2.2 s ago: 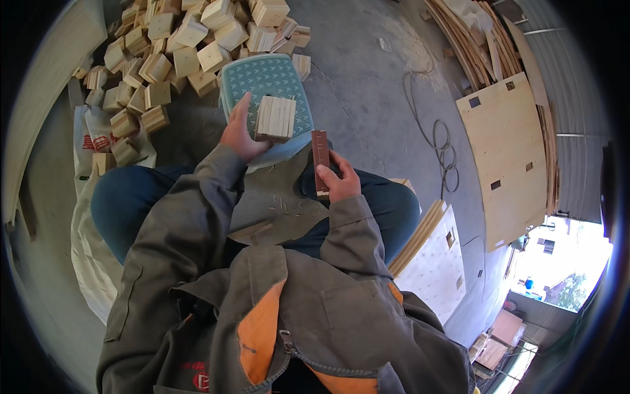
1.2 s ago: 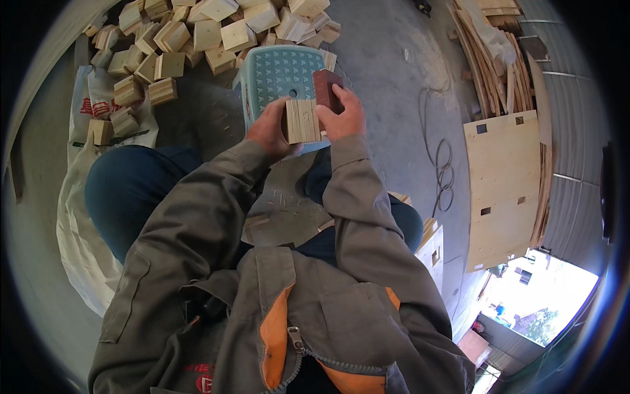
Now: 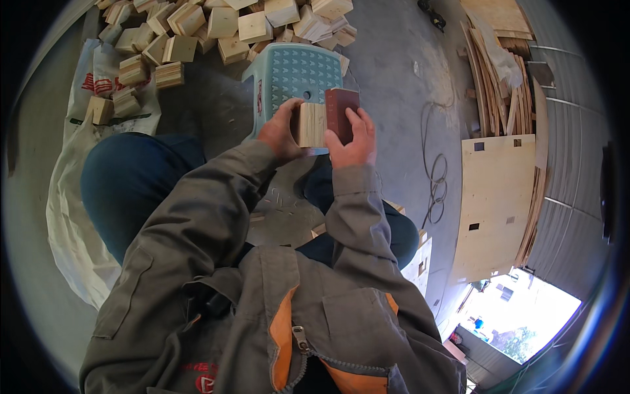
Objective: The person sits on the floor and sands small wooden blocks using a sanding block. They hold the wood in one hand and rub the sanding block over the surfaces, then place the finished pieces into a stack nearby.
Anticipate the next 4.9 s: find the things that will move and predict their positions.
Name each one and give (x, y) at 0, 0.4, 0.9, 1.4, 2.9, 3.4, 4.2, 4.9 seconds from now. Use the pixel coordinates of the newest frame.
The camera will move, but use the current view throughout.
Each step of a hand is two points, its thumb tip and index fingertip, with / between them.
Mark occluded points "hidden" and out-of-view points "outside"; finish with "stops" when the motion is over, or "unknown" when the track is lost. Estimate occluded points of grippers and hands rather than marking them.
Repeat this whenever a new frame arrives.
reddish-brown sanding block: (342, 116) (345, 122) (330, 147) (332, 101) (323, 173) (325, 89) (333, 170) (342, 168)
right hand: (328, 134)/(348, 110) (329, 141)/(347, 116) (315, 168)/(332, 141) (317, 122)/(334, 96) (310, 194)/(324, 167) (314, 108)/(330, 84) (322, 192)/(334, 165) (331, 188)/(346, 164)

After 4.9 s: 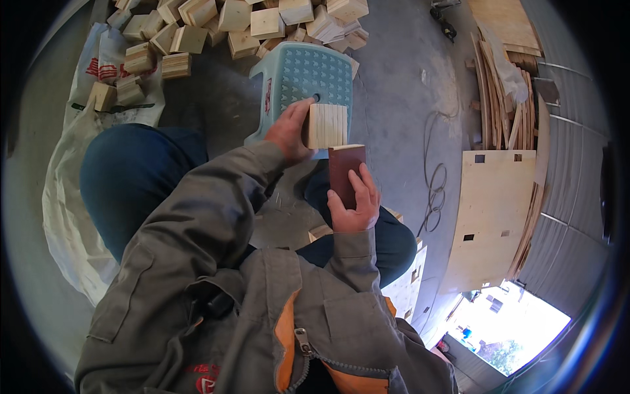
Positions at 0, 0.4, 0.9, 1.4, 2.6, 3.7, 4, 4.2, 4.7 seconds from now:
reddish-brown sanding block: (346, 175) (349, 102) (348, 173) (349, 111) (349, 142) (350, 153) (351, 173) (351, 142) (348, 123)
right hand: (334, 195)/(350, 173) (335, 123)/(348, 100) (330, 192)/(344, 168) (333, 131)/(345, 106) (331, 162)/(345, 137) (332, 173)/(346, 148) (333, 191)/(347, 166) (334, 161)/(347, 137) (330, 143)/(345, 118)

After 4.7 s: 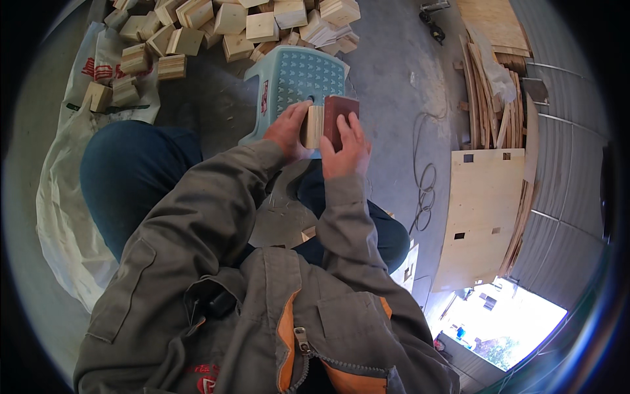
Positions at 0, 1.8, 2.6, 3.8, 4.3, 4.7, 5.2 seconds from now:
reddish-brown sanding block: (342, 122) (350, 104) (349, 154) (335, 137) (338, 105) (328, 171) (335, 99)
right hand: (324, 141)/(339, 117) (340, 118)/(356, 99) (351, 161)/(356, 145) (323, 156)/(337, 132) (322, 124)/(338, 101) (313, 191)/(327, 165) (324, 117)/(335, 95)

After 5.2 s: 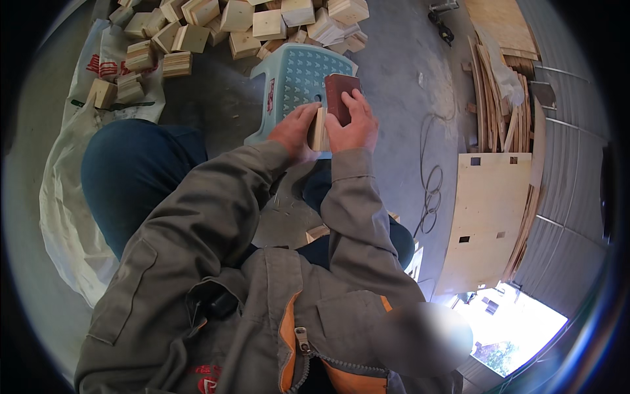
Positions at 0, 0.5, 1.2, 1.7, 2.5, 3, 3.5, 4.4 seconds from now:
reddish-brown sanding block: (343, 99) (338, 163) (353, 96) (381, 157) (361, 154) stops
left hand: (320, 152)/(320, 104) (319, 148)/(319, 103) (317, 151)/(320, 104) (318, 152)/(319, 100) (320, 149)/(313, 102) (317, 136)/(319, 100) (315, 143)/(324, 99) (328, 137)/(332, 133)
right hand: (330, 117)/(342, 94) (322, 182)/(338, 156) (350, 109)/(361, 90) (376, 164)/(387, 148) (354, 168)/(366, 150) stops

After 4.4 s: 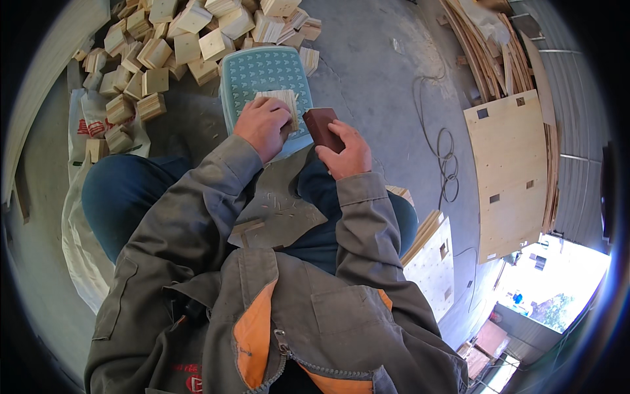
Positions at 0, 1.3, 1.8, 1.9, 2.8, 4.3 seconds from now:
reddish-brown sanding block: (324, 131) (316, 135) (308, 109) (306, 97) (307, 87) (299, 155)
left hand: (285, 127)/(287, 122) (273, 142)/(256, 84) (279, 137)/(265, 94) (278, 135)/(264, 91) (281, 137)/(266, 91) (284, 133)/(267, 91)
right hand: (321, 148)/(332, 125) (307, 156)/(322, 128) (297, 129)/(305, 104) (295, 117)/(304, 93) (297, 109)/(305, 83) (291, 178)/(292, 149)

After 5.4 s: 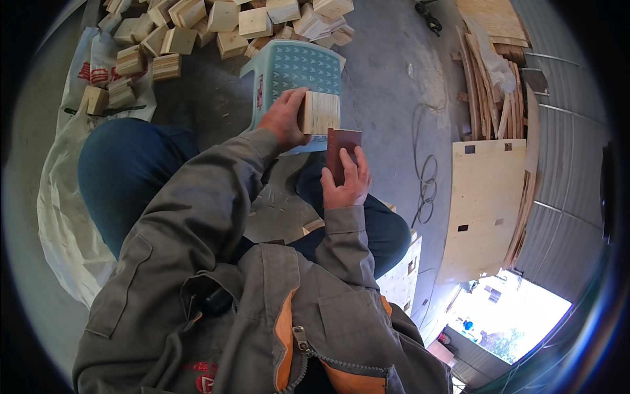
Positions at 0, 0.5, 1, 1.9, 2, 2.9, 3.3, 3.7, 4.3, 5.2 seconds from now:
layered plywood block: hidden (319, 113) (317, 113) (268, 75) (273, 85) (279, 160) (338, 159) (439, 180) (371, 218) (364, 220)
reddish-brown sanding block: (344, 157) (355, 108) (344, 143) (317, 124) (325, 125) stops
right hand: (325, 173)/(341, 151) (342, 123)/(358, 105) (338, 146)/(354, 139) (325, 142)/(345, 127) (323, 149)/(346, 129) (281, 193)/(320, 142) (318, 186)/(370, 150) (420, 185)/(454, 191) (364, 231)/(385, 216) (364, 234)/(377, 221)

